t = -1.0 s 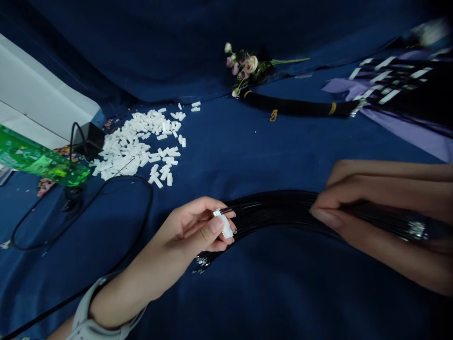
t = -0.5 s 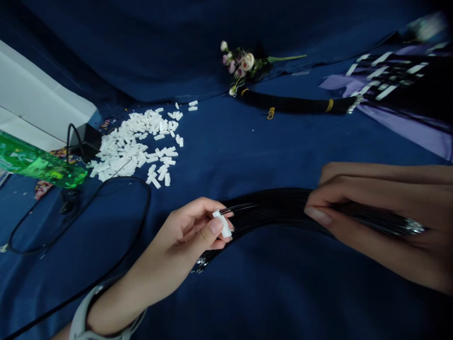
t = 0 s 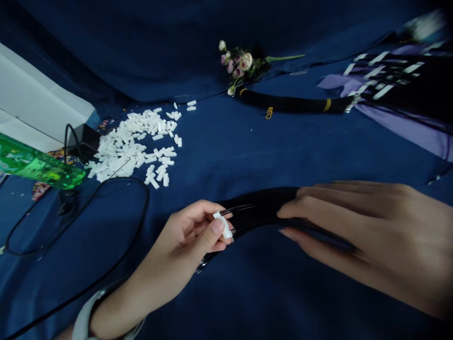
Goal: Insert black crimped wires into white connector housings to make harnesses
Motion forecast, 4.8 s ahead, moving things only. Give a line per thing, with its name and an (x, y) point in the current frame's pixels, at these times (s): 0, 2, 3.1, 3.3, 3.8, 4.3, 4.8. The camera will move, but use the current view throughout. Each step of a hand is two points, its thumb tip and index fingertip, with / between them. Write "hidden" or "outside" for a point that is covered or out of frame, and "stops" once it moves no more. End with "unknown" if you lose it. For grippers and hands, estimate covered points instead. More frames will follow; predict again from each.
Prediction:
white connector housing: (223, 225) (161, 178) (192, 204) (191, 204) (195, 208) (196, 208) (199, 209)
black crimped wire: (326, 203) hidden (241, 155) (242, 157) (264, 172) (268, 170) (272, 170)
black crimped wire: hidden hidden (283, 206) (283, 199) (284, 200) (287, 198) (291, 195)
left hand: (229, 214)/(234, 218) (165, 170)/(169, 170) (198, 198)/(202, 198) (201, 203)/(201, 196) (203, 209)/(204, 198) (206, 208)/(206, 200) (208, 212)/(208, 201)
right hand: (292, 220)/(284, 215) (293, 105)/(295, 17) (219, 232)/(217, 244) (226, 211)/(221, 224) (223, 206)/(224, 218) (225, 205)/(225, 213) (230, 209)/(228, 217)

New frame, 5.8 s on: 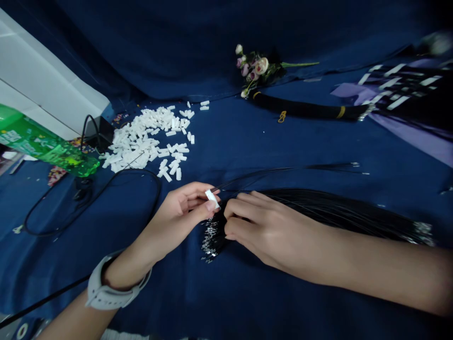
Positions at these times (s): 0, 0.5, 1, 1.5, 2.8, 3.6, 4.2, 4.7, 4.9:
white connector housing: (212, 199) (208, 197) (209, 198) (209, 199) (214, 204) (218, 205) (214, 202) (218, 209) (220, 211)
black crimped wire: (287, 169) (282, 169) (282, 169) (282, 169) (285, 169) (296, 169) (290, 169) stops
black crimped wire: (308, 208) (304, 196) (302, 194) (302, 194) (300, 194) (307, 197) (304, 194) (300, 195) (301, 196)
left hand: (222, 201)/(220, 191) (218, 196)/(215, 189) (218, 196)/(215, 190) (219, 198)/(215, 191) (224, 204)/(223, 197) (229, 204)/(224, 199) (226, 202)/(223, 195) (225, 211)/(226, 200) (227, 212)/(229, 202)
right hand: (241, 231)/(237, 238) (244, 203)/(242, 211) (242, 196)/(246, 206) (242, 196)/(249, 205) (238, 204)/(235, 207) (244, 207)/(237, 219) (240, 209)/(236, 210) (238, 213)/(231, 212) (239, 214)/(233, 217)

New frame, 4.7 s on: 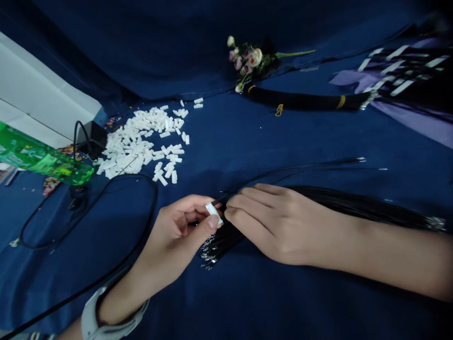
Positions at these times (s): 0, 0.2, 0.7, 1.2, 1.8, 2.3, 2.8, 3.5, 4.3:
white connector housing: (214, 214) (216, 217) (202, 202) (176, 183) (190, 180) (186, 180) (210, 204) stops
black crimped wire: (287, 169) (287, 169) (264, 151) (249, 138) (252, 175) (251, 174) hidden hidden hidden
black crimped wire: (301, 196) (302, 197) (287, 179) hidden hidden hidden hidden hidden hidden
left hand: (222, 216)/(222, 205) (224, 217)/(225, 207) (208, 201)/(207, 195) (174, 177)/(177, 173) (198, 180)/(196, 174) (195, 180)/(193, 178) (215, 202)/(214, 194) (216, 207)/(217, 195) (218, 207)/(219, 198)
right hand: (235, 219)/(229, 216) (236, 220)/(231, 221) (261, 192)/(257, 200) unknown

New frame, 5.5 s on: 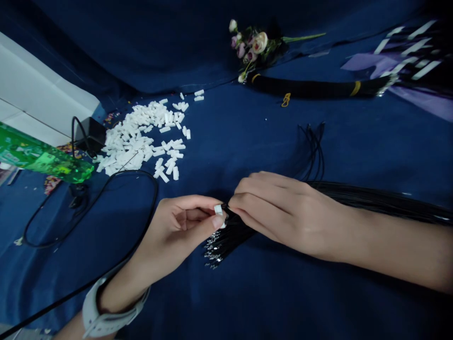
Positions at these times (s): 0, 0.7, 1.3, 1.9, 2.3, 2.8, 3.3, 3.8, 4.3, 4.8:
white connector housing: (220, 215) (210, 200) (209, 199) (211, 203) (210, 204) (211, 204) (211, 205) (218, 214) (219, 217) (212, 204)
black crimped wire: hidden (300, 207) (295, 189) (292, 179) (291, 183) (291, 183) (293, 185) (296, 189) (293, 188) (287, 187)
left hand: (228, 217)/(230, 208) (216, 199)/(215, 193) (216, 199)/(215, 193) (219, 201)/(216, 195) (218, 203)/(216, 197) (219, 203)/(217, 197) (219, 205)/(219, 196) (225, 215)/(225, 204) (228, 220)/(227, 209) (219, 204)/(217, 196)
right hand: (237, 209)/(232, 208) (262, 237)/(245, 241) (245, 197)/(238, 203) (245, 186)/(246, 197) (245, 189)/(249, 202) (245, 188)/(247, 200) (245, 196)/(248, 207) (251, 200)/(248, 217) (242, 206)/(243, 219) (242, 239)/(251, 247)

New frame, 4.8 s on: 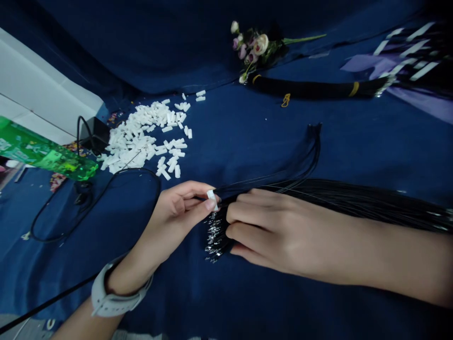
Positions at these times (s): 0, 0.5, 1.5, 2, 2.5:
white connector housing: (212, 200) (214, 202) (219, 210) (220, 215) (220, 216)
black crimped wire: hidden (306, 206) (295, 184) (293, 189) (291, 189)
left hand: (220, 200)/(218, 192) (222, 202)/(220, 195) (227, 208)/(225, 205) (228, 214)/(225, 210) (229, 215)/(226, 211)
right hand: (241, 233)/(250, 240) (243, 225)/(239, 229) (241, 194)/(238, 202) (254, 206)/(246, 210) (251, 208)/(243, 211)

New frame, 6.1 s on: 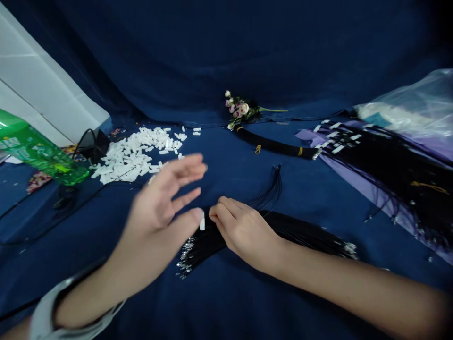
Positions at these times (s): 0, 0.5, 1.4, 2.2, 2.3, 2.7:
white connector housing: (202, 221) (204, 214) (197, 210) (199, 216) stops
black crimped wire: (256, 206) (252, 202) (245, 198) hidden hidden hidden
black crimped wire: hidden hidden (269, 225) (260, 217) stops
left hand: (206, 205)/(198, 169) (209, 212)/(209, 208) (202, 207)/(200, 205) (203, 212)/(204, 208) stops
right hand: (213, 217)/(216, 219) (220, 207)/(216, 210) (223, 230)/(218, 238) (231, 222)/(227, 223) stops

